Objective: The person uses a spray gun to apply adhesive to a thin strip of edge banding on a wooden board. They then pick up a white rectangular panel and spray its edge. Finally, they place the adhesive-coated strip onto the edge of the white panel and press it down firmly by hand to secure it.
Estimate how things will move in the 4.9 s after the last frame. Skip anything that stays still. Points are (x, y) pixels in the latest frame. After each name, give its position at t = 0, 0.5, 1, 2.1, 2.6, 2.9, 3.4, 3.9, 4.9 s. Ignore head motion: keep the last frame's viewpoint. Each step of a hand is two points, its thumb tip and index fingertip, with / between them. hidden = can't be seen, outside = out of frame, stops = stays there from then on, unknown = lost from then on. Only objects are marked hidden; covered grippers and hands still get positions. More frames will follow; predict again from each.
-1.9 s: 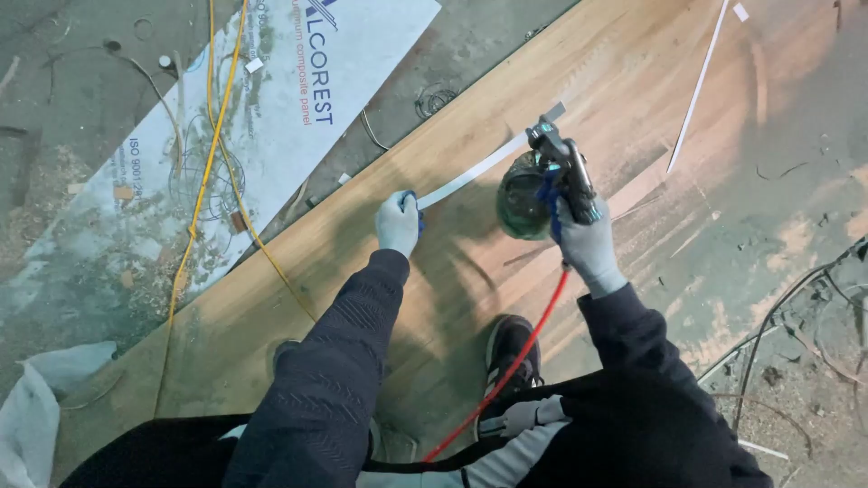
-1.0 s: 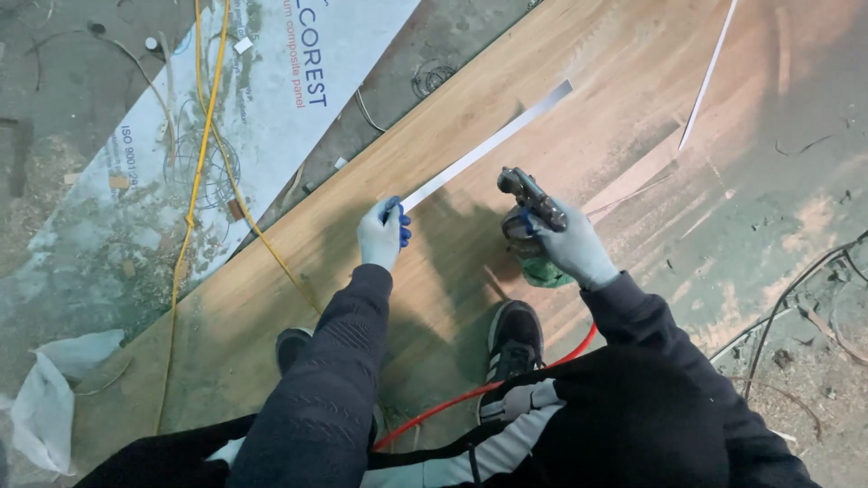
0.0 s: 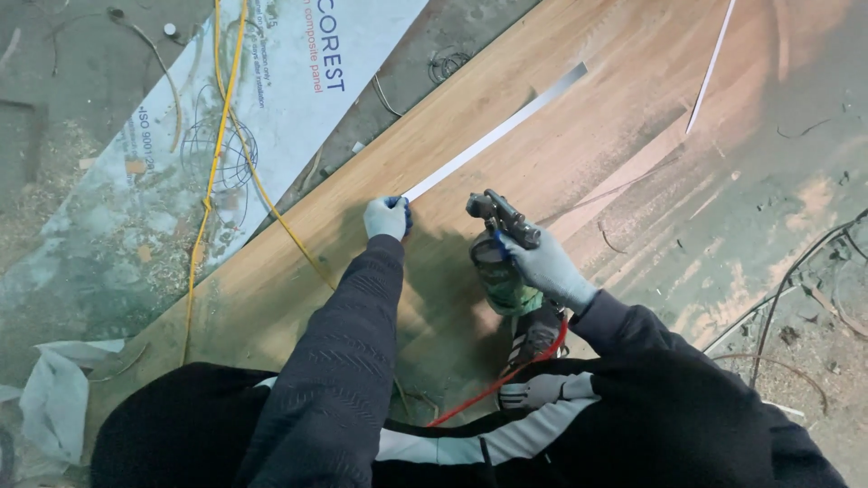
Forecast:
spray gun with green cup: (502, 251) (493, 254) (496, 254) (503, 252) (538, 231) (542, 227) (533, 230) (566, 216) (598, 193)
right hand: (495, 241)/(495, 226) (482, 238)/(487, 234) (482, 241)/(488, 235) (493, 232)/(499, 243) (535, 203)/(539, 225) (542, 197)/(541, 215) (532, 206)/(537, 222) (572, 193)/(575, 208) (618, 164)/(618, 181)

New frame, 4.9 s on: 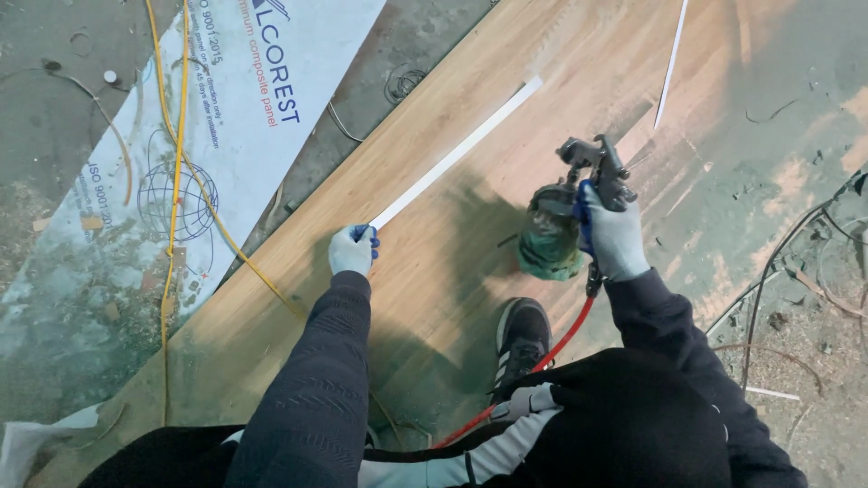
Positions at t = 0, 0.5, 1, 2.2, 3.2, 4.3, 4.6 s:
spray gun with green cup: (568, 203) (561, 208) (550, 212) (480, 249) (521, 228) (607, 167) (583, 171)
left hand: (372, 233)/(375, 233) (372, 232)/(374, 232) (373, 231)/(375, 232) (352, 231)/(338, 224) (384, 244)/(360, 225) (382, 234)/(366, 225) (378, 236)/(365, 227)
right hand: (586, 172)/(587, 190) (578, 177)/(579, 199) (560, 176)/(565, 196) (475, 242)/(472, 228) (518, 211)/(517, 215) (623, 168)/(629, 149) (609, 176)/(600, 169)

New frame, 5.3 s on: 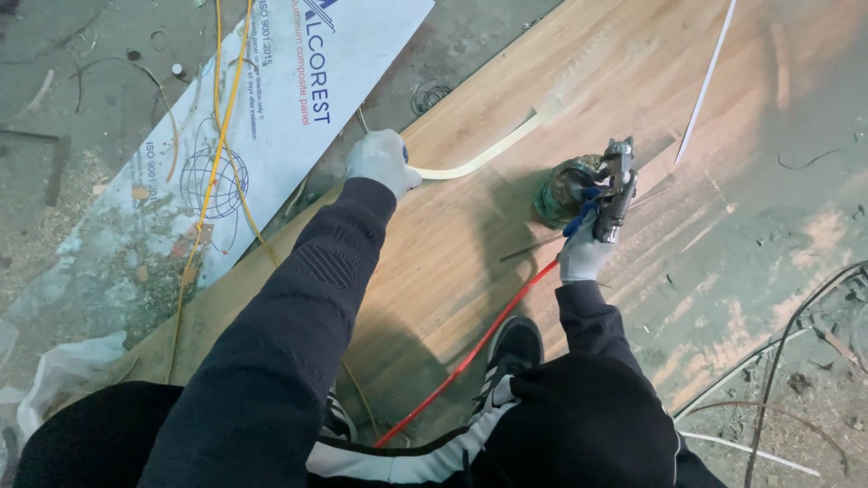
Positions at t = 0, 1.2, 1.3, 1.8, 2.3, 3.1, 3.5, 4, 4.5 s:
spray gun with green cup: (590, 190) (572, 178) (572, 179) (550, 173) stops
thin edge banding strip: (486, 157) (474, 160) (478, 159) (495, 146) (502, 141) (375, 21) (344, 78) (499, 76) (498, 115)
left hand: (406, 177)/(404, 167) (424, 216)/(402, 190) (434, 208)/(414, 184) (452, 179)/(444, 161) (460, 160)/(452, 140) outside (269, 87)/(265, 83) (437, 81)/(433, 75) (430, 135)/(423, 131)
right hand: (596, 207)/(601, 193) (580, 212)/(630, 189) (582, 233)/(637, 213) (576, 281)/(612, 262) (558, 285)/(581, 262) (466, 172)/(459, 163) (457, 243)/(451, 236) (478, 254)/(473, 247) (486, 271)/(487, 262)

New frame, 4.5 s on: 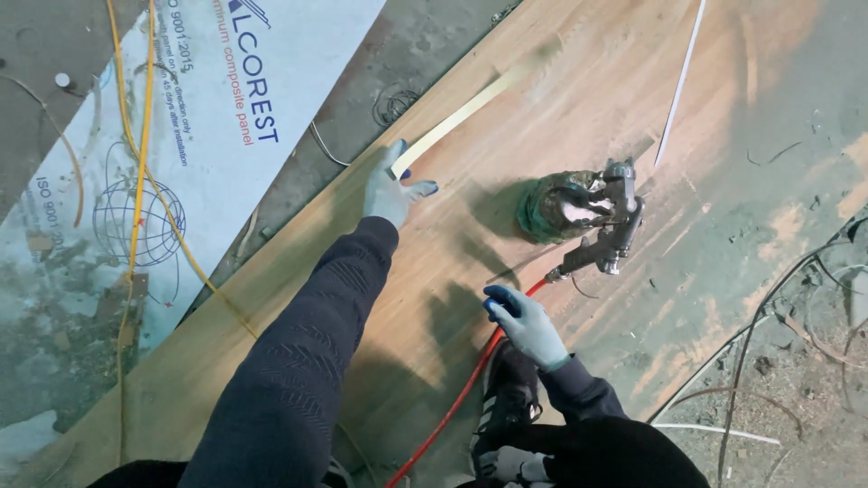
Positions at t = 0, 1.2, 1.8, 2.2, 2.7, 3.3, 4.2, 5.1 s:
thin edge banding strip: (468, 108) (474, 130) stops
left hand: (411, 153)/(399, 145) (324, 211)/(306, 201) outside unknown

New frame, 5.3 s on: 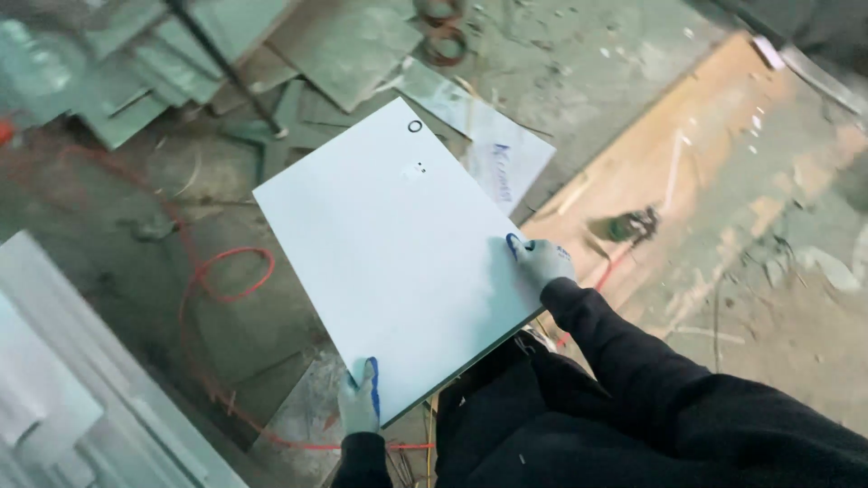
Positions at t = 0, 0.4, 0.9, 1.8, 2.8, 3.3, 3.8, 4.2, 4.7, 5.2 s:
spray gun with green cup: (627, 226) (627, 226) (627, 226) (627, 226) (674, 227) (731, 227) (744, 219) (738, 224) (719, 231) (714, 229)
white rectangular panel: (396, 251) (556, 236) (735, 187) (705, 196) (715, 195) (711, 197) stops
left hand: (367, 362)/(365, 368) (479, 305)/(462, 306) (660, 204)/(634, 210) (646, 186)/(644, 185) (667, 186)/(653, 193) (669, 192)/(656, 199) stops
right hand: (510, 236)/(517, 268) (658, 271)/(656, 293) (777, 245)/(769, 271) (776, 215)/(768, 230) (646, 239)/(652, 234) (706, 271)/(730, 265) (731, 257)/(725, 255) (715, 250)/(708, 256) (692, 254)/(688, 258) (686, 252)/(684, 254)

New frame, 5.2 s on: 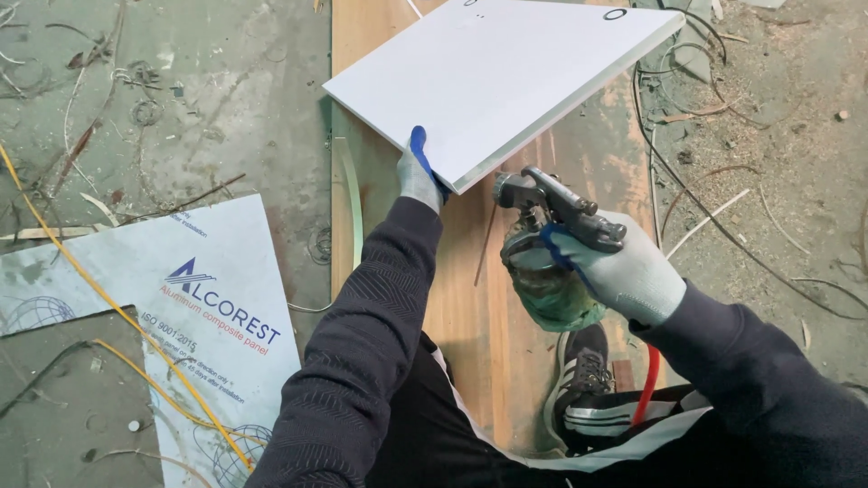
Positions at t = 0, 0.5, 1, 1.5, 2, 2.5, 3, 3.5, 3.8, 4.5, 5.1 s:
spray gun with green cup: (552, 244) (546, 248) (565, 240) (603, 220) (586, 231) (594, 227) (604, 219) (626, 208) (658, 191) (663, 187) (697, 175)
left hand: (427, 119)/(431, 134) (424, 119)/(428, 133) (425, 119)/(428, 133) (416, 127)/(429, 132) (413, 129)/(426, 134) (411, 127)/(422, 133) (408, 129)/(421, 139) (405, 129)/(419, 136) (405, 129)/(415, 134) (400, 131)/(412, 140) (397, 133)/(409, 136)
right hand: (547, 230)/(548, 233) (537, 233)/(542, 238) (537, 236)/(544, 234) (603, 202)/(590, 137) (569, 220)/(556, 209) (576, 208)/(554, 154) (596, 199)/(580, 174) (621, 184)/(616, 162) (655, 160)/(650, 181) (663, 157)/(664, 180) (694, 134)/(696, 168)

